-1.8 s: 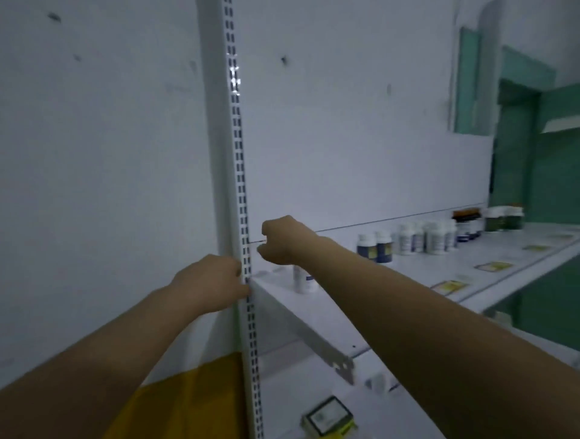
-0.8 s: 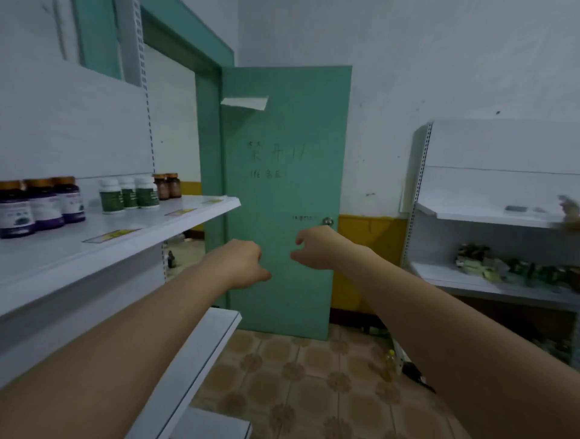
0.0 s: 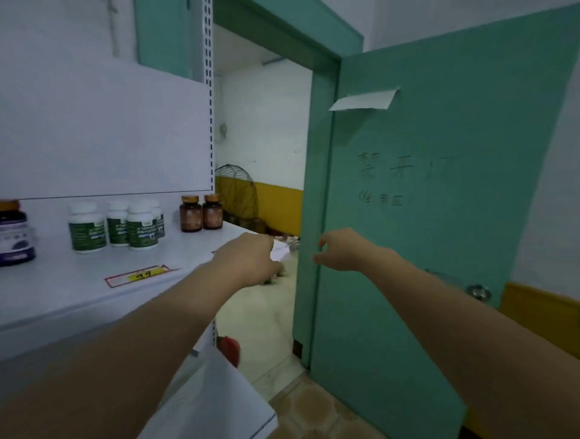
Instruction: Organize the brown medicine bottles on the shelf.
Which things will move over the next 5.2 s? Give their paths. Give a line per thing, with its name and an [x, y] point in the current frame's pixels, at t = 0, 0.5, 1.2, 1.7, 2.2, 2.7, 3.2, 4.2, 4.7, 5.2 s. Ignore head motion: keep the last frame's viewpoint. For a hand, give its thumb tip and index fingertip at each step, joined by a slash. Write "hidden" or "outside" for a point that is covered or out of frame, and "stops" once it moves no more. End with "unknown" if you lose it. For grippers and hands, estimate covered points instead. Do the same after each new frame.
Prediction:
brown medicine bottle with orange cap: [212, 213] [212, 213] [208, 216] [214, 196] [206, 183] [211, 179] [202, 185] [207, 183] [214, 184] [210, 179]
left hand: [284, 262]/[270, 256] [224, 230]/[209, 229] [218, 228]/[200, 225] [232, 217]/[217, 216] [233, 194]/[211, 192] [234, 193]/[220, 191] [226, 199]/[209, 191] [230, 209]/[216, 197] [236, 203]/[220, 196] [226, 201]/[207, 190]
right hand: [314, 252]/[323, 250] [244, 221]/[250, 222] [206, 191]/[203, 181] [211, 179]/[208, 169] [210, 162]/[206, 165] [208, 158]/[202, 147] [205, 162]/[196, 156] [213, 159]/[200, 160] [214, 161]/[205, 157] [208, 156]/[198, 157]

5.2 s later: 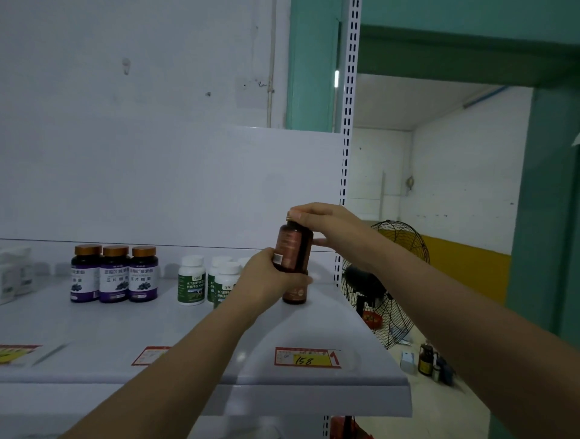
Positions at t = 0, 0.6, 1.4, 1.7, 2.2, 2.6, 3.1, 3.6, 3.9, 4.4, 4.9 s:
brown medicine bottle with orange cap: [294, 244] [311, 238] [327, 226] [326, 242] [321, 255] [321, 282] stops
brown medicine bottle with orange cap: [295, 287] [295, 287] [295, 287] [295, 287] [295, 287] [295, 287] [295, 287] [291, 259] [298, 240] [295, 245] [289, 249]
left hand: [313, 276]/[296, 257] [320, 266]/[316, 252] [329, 244]/[329, 241] [344, 263]/[315, 243] [338, 281]/[318, 260] [301, 309]/[289, 305] [297, 312]/[285, 298] [301, 303]/[286, 292] [314, 265]/[306, 259] [312, 269]/[302, 262] [311, 271]/[292, 262]
right hand: [288, 215]/[284, 215] [305, 217]/[307, 197] [330, 202]/[315, 200] [315, 215]/[311, 219] [315, 234]/[318, 237] [317, 265]/[320, 253] [294, 242]/[302, 232] [282, 240]/[288, 231] [290, 213]/[293, 205] [292, 221]/[287, 219] [286, 220]/[285, 228]

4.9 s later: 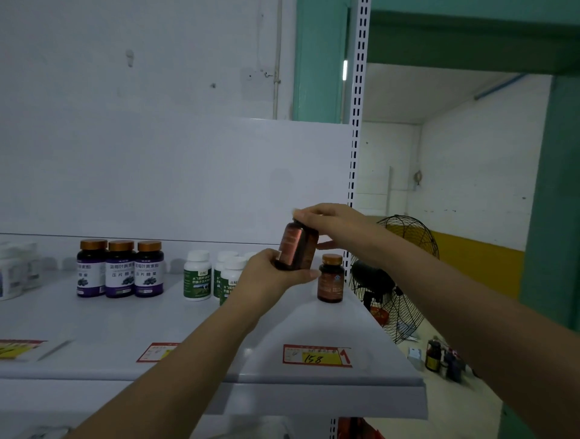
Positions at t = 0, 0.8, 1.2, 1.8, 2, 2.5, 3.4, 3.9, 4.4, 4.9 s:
brown medicine bottle with orange cap: [297, 243] [314, 252] [311, 244] [316, 245] [323, 245] [312, 203] [326, 248] [319, 233] [307, 234] [303, 251]
left hand: [321, 266]/[300, 257] [331, 276]/[318, 269] [334, 269]/[323, 258] [330, 276]/[311, 258] [336, 273]/[322, 257] [316, 233]/[314, 209] [341, 245]/[330, 272] [341, 262]/[335, 245] [333, 262]/[325, 249] [324, 276]/[304, 257]
right hand: [294, 214]/[293, 221] [306, 224]/[297, 204] [311, 217]/[304, 208] [307, 214]/[311, 214] [309, 224]/[319, 214] [294, 218]/[309, 173] [313, 217]/[319, 232] [321, 212]/[312, 199] [313, 216]/[301, 210] [298, 229]/[296, 221]

